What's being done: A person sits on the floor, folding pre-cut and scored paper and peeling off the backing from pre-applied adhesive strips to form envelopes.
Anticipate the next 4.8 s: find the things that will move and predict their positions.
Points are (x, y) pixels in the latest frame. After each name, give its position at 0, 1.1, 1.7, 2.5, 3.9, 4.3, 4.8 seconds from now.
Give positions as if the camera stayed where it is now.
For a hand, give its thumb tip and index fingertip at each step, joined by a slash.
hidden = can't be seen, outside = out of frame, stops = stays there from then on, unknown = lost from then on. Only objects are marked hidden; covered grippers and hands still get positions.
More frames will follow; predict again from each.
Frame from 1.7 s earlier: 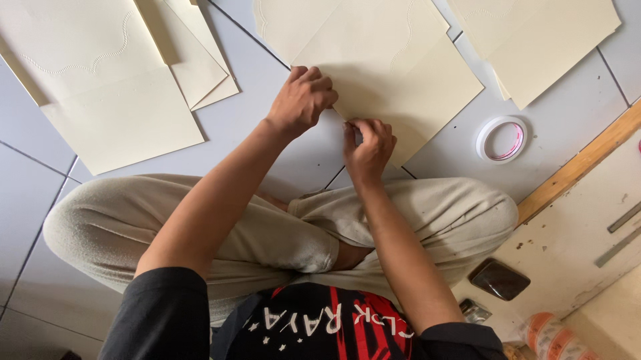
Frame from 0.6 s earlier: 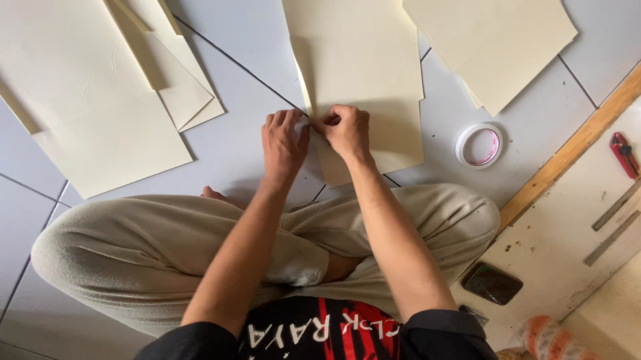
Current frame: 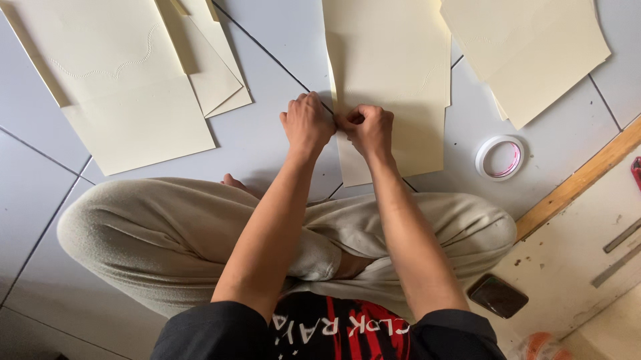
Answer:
cream paper envelope blank: (389, 75) (389, 57) (392, 74) (385, 67) hidden (330, 88) (353, 79)
left hand: (331, 126)/(319, 114) (321, 87)/(312, 83) (320, 49)/(311, 39) (335, 73)/(323, 59) unknown
right hand: (335, 115)/(347, 124) (324, 31)/(342, 53) (329, 65)/(340, 69) (344, 131)/(353, 133) outside (341, 182)/(366, 127) (358, 152)/(375, 108)

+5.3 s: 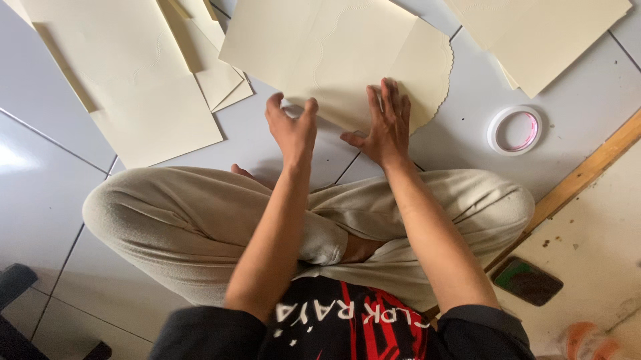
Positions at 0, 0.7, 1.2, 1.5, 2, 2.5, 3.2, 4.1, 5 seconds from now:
cream paper envelope blank: (339, 58) (343, 48) (347, 43) (347, 42) (380, 48) (380, 43) (376, 36) stops
left hand: (315, 102)/(284, 93) (322, 89)/(302, 88) (331, 91)/(326, 98) (334, 95)/(319, 60) (342, 112)/(324, 102) (341, 114)/(327, 112) (344, 120)/(326, 105) (318, 53)/(292, 32) (321, 53)/(299, 35)
right hand: (342, 137)/(368, 87) (349, 118)/(350, 115) (353, 108)/(359, 108) (355, 105)/(364, 97) (347, 111)/(353, 113) (347, 105)/(351, 111) (319, 55)/(343, 68) (319, 55)/(337, 58) (341, 125)/(369, 128)

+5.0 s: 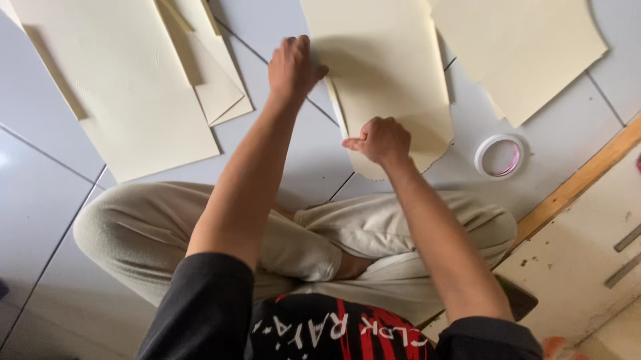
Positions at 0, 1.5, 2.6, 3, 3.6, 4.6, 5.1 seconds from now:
cream paper envelope blank: (379, 62) (24, 154) (140, 75) stops
cream paper envelope blank: (519, 48) (519, 48) (505, 31) (419, 68) (385, 81) (403, 89) (406, 88)
left hand: (325, 73)/(305, 55) outside (298, 86)/(279, 59) (350, 134)/(361, 115) (342, 127)/(330, 130) (347, 114)/(335, 88) (354, 128)/(338, 125)
right hand: (342, 145)/(370, 150) (413, 167)/(411, 171) (456, 85)/(463, 91) (385, 132)/(385, 134) (360, 144)/(364, 141) (357, 127)/(366, 135) (357, 121)/(366, 134)

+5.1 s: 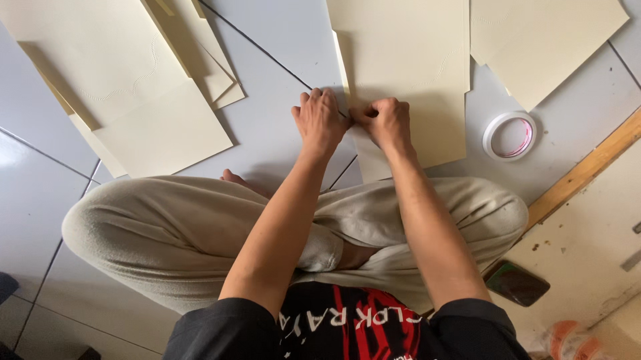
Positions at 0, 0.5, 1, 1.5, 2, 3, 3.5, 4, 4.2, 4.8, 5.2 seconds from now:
cream paper envelope blank: (403, 68) (398, 53) (396, 51) (396, 58) (402, 70) (359, 94) (351, 76) (353, 71) (358, 70) (361, 65) (355, 56)
left hand: (350, 114)/(333, 111) (352, 124)/(333, 105) (351, 121)/(331, 109) (322, 43)/(307, 31) (329, 42)/(308, 28) (302, 72)/(304, 31) (321, 17)/(317, 5) unknown
right hand: (353, 107)/(363, 120) (338, 70)/(352, 86) (324, 31)/(354, 48) (329, 46)/(339, 50) (354, 132)/(379, 138) (385, 107)/(399, 113) (402, 121)/(420, 128) (390, 125)/(394, 137) (391, 121)/(391, 125) (369, 144)/(381, 146) (360, 112)/(362, 112)

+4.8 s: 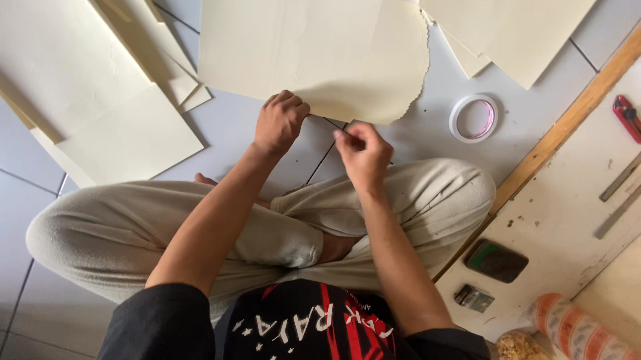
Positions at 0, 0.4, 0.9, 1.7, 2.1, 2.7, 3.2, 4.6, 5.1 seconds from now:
cream paper envelope blank: (316, 52) (310, 46) (316, 45) (348, 43) (335, 39) (325, 29) (326, 26) (335, 44) (284, 96)
left hand: (309, 111)/(303, 117) (305, 107)/(292, 97) (296, 90)/(286, 65) (325, 115)/(306, 112) (329, 117)/(309, 103) (324, 114)/(309, 110) (287, 94)/(285, 97) (299, 81)/(303, 71) (272, 107)/(263, 107)
right hand: (336, 133)/(348, 134) (326, 103)/(328, 104) (334, 111)/(340, 102) (325, 106)/(341, 113) (318, 95)/(331, 104) (287, 66)/(315, 73) (276, 54)/(311, 59) (329, 128)/(349, 124) (413, 153)/(411, 157)

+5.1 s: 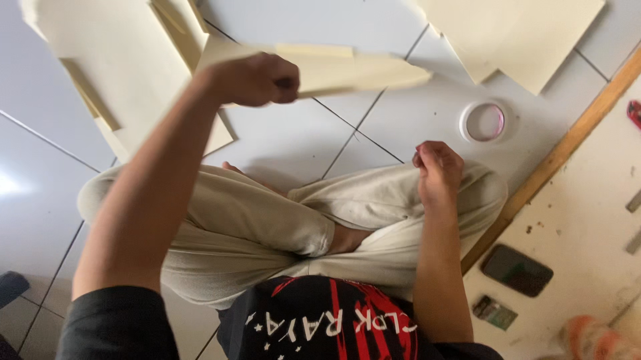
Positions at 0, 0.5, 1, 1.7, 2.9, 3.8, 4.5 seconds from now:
cream paper envelope blank: (301, 68) (186, 67) (85, 66) (123, 51) stops
cream paper envelope blank: (521, 35) (521, 35) (497, 7) (457, 27) (371, 55) (372, 63) (377, 60)
right hand: (421, 144)/(419, 147) (436, 131)/(433, 132) (449, 52)/(480, 13) (416, 61)/(416, 68) (344, 104)/(349, 104) (339, 97)/(348, 103) (307, 53)/(328, 65)

